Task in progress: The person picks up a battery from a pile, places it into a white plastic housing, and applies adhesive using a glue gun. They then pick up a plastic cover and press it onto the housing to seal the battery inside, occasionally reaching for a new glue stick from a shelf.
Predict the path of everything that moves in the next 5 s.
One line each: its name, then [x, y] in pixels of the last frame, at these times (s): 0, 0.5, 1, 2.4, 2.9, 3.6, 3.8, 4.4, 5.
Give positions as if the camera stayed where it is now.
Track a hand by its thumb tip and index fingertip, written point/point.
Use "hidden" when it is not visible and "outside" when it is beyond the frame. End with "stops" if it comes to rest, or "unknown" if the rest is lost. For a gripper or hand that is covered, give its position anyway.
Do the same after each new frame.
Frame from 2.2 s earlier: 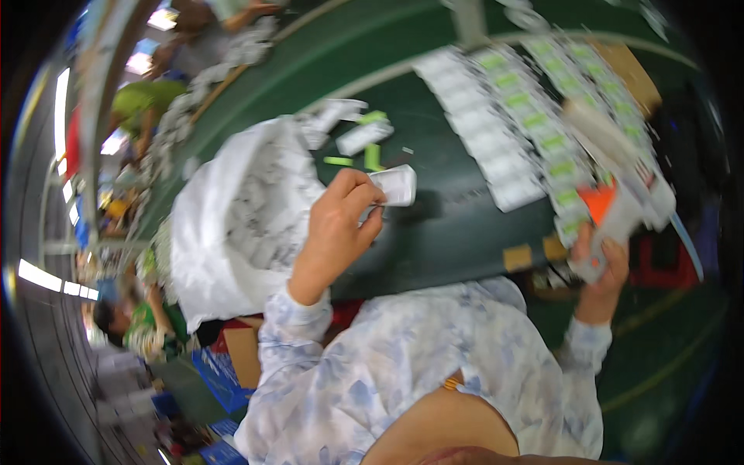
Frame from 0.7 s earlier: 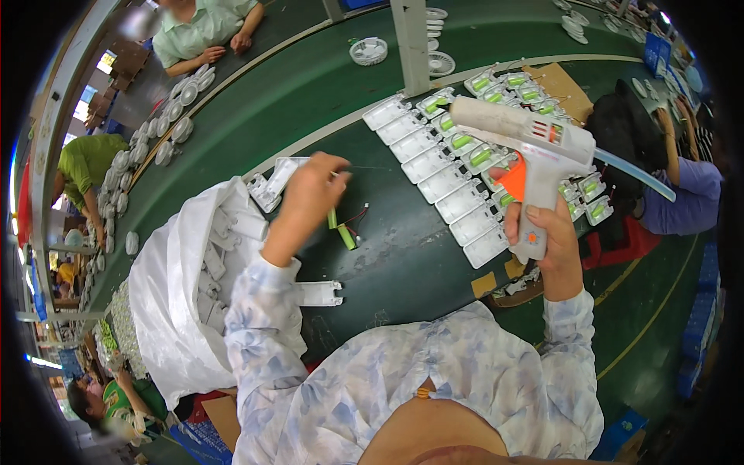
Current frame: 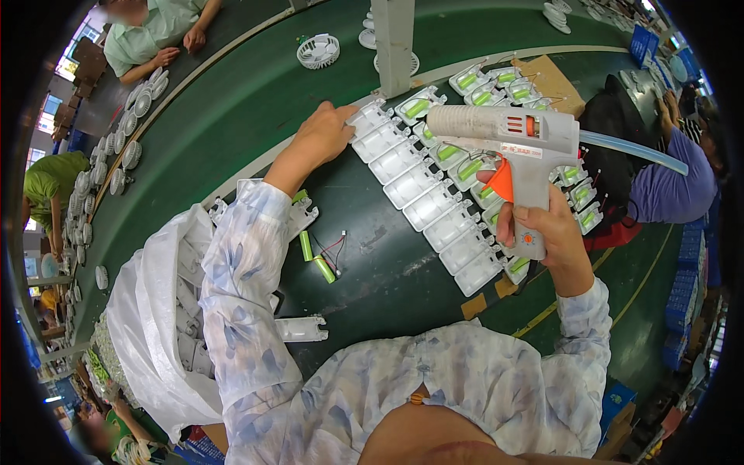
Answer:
white glue gun with orange trigger: [525, 144] [494, 137] [491, 136] [443, 112] [439, 118] [436, 119] [441, 118] [455, 125] [453, 114]
green battery with wires: [306, 245] [306, 245] [306, 245] [345, 204] [339, 187] [333, 164] [331, 158] [368, 129] [364, 128]
left hand: [348, 129]/[355, 111] [342, 132]/[345, 111] [287, 227]/[284, 222] [341, 187]/[348, 185] [335, 177]/[326, 165] [329, 161]/[327, 159] [333, 142]/[332, 140] [375, 119]/[379, 114] [309, 123]/[309, 118]
right hand: [518, 211]/[495, 176] [494, 204]/[472, 170] [487, 199]/[466, 169] [448, 167]/[432, 148] [442, 171]/[433, 163] [441, 171]/[436, 166] [446, 169]/[438, 163] [455, 177]/[437, 164] [452, 165]/[441, 156]

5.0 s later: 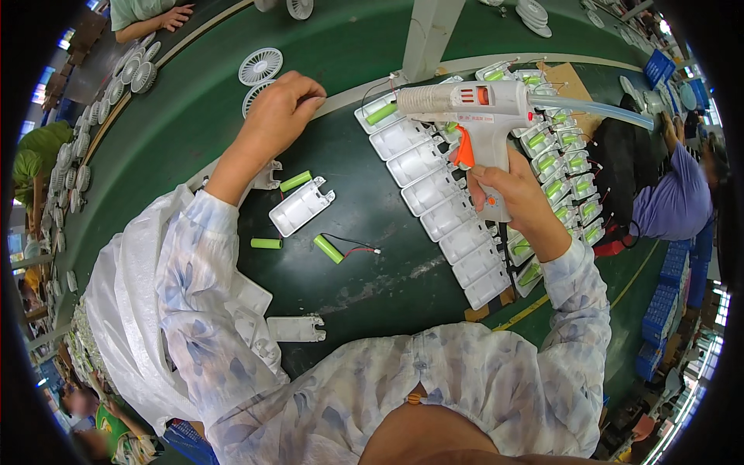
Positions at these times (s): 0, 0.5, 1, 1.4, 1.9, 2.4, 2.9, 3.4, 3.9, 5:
white glue gun with orange trigger: [485, 113] [487, 123] [505, 119] [501, 142] [491, 151] [496, 152] [506, 161] [505, 148] [501, 155] [514, 185]
green battery with wires: [328, 249] [328, 249] [328, 249] [331, 260] [349, 256] [360, 217] [378, 176] [395, 138] stops
green battery with wires: [266, 243] [266, 243] [266, 243] [266, 243] [266, 243] [266, 243] [266, 243] [266, 243] [266, 243] [346, 244]
green battery with wires: [295, 181] [295, 181] [295, 181] [295, 181] [295, 181] [295, 181] [295, 181] [294, 181] [293, 181] [413, 258]
round white fan grille: [258, 99] [253, 105] [236, 64] hidden hidden hidden hidden hidden hidden hidden
left hand: [317, 100]/[317, 94] [260, 121]/[242, 119] [256, 95]/[247, 86] [332, 271]/[339, 248] [357, 262]/[354, 244] [359, 205]/[356, 204] [405, 122]/[400, 120] [357, 121]/[357, 109] [271, 188]/[271, 183] [340, 247]/[333, 240]
right hand: [477, 169]/[464, 156] [482, 178]/[465, 168] [506, 180]/[479, 152] [497, 203]/[474, 184] [487, 206]/[473, 194] [492, 211]/[473, 187] [497, 216]/[478, 195] [494, 206]/[478, 191] [495, 209]/[479, 194] [506, 239]/[493, 226]

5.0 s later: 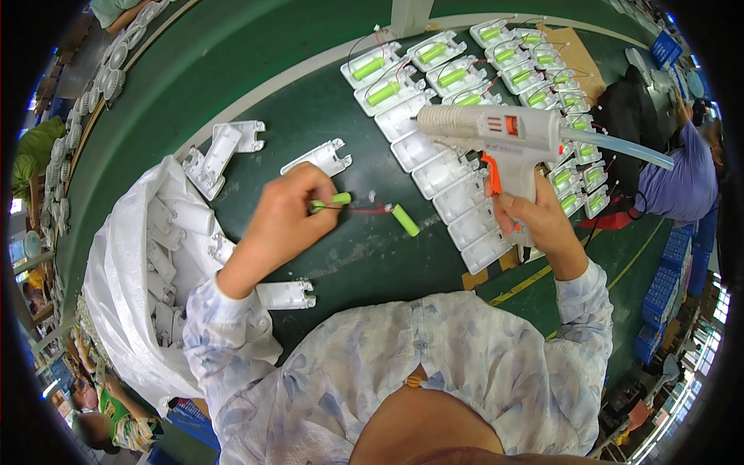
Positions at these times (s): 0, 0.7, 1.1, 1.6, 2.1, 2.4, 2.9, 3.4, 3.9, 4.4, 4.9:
white glue gun with orange trigger: [514, 141] [515, 140] [522, 141] [526, 143] [529, 143] [528, 145] [524, 143] [536, 159] [525, 143] [523, 137] [529, 155]
green battery with wires: [334, 201] [353, 225] [370, 228] [367, 226] [364, 224] [371, 225] [366, 202] [407, 123] [407, 115] stops
left hand: [328, 205]/[320, 197] [355, 193]/[360, 187] [365, 210]/[376, 199] [391, 212]/[396, 199] [357, 210]/[353, 171] [369, 230]/[369, 194] [365, 187]/[371, 179] [408, 108]/[419, 102] [405, 179]/[406, 167] [406, 251]/[403, 225] [385, 213]/[389, 199]
right hand: [505, 197]/[491, 184] [509, 201]/[485, 173] [514, 199]/[490, 176] [516, 200]/[494, 180] [519, 201]/[496, 178] [518, 203]/[495, 175] [515, 201]/[491, 175] [523, 213]/[502, 187] [512, 199]/[495, 180] [509, 193]/[497, 179] [517, 210]/[499, 190]

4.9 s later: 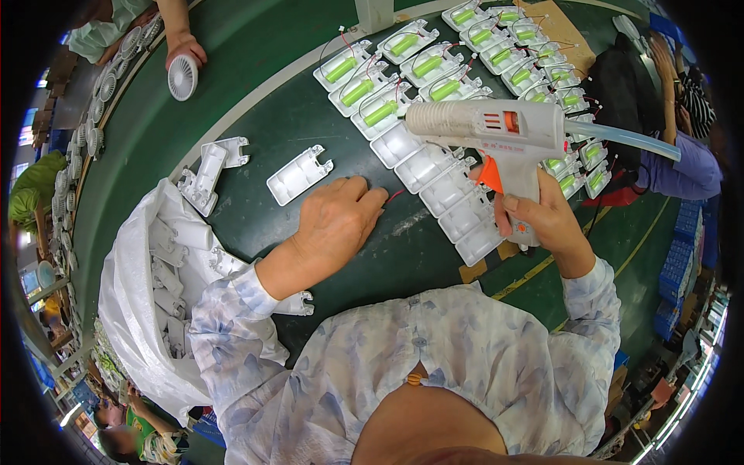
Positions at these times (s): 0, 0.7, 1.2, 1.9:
white glue gun with orange trigger: [514, 137] [510, 162] [520, 166] [523, 162]
left hand: [374, 213]/[375, 199] [378, 172]/[373, 164] [406, 130]/[406, 125] [320, 174]/[319, 151]
right hand: [506, 197]/[486, 178] [505, 219]/[493, 204] [513, 226]/[495, 197] [512, 220]/[497, 195]

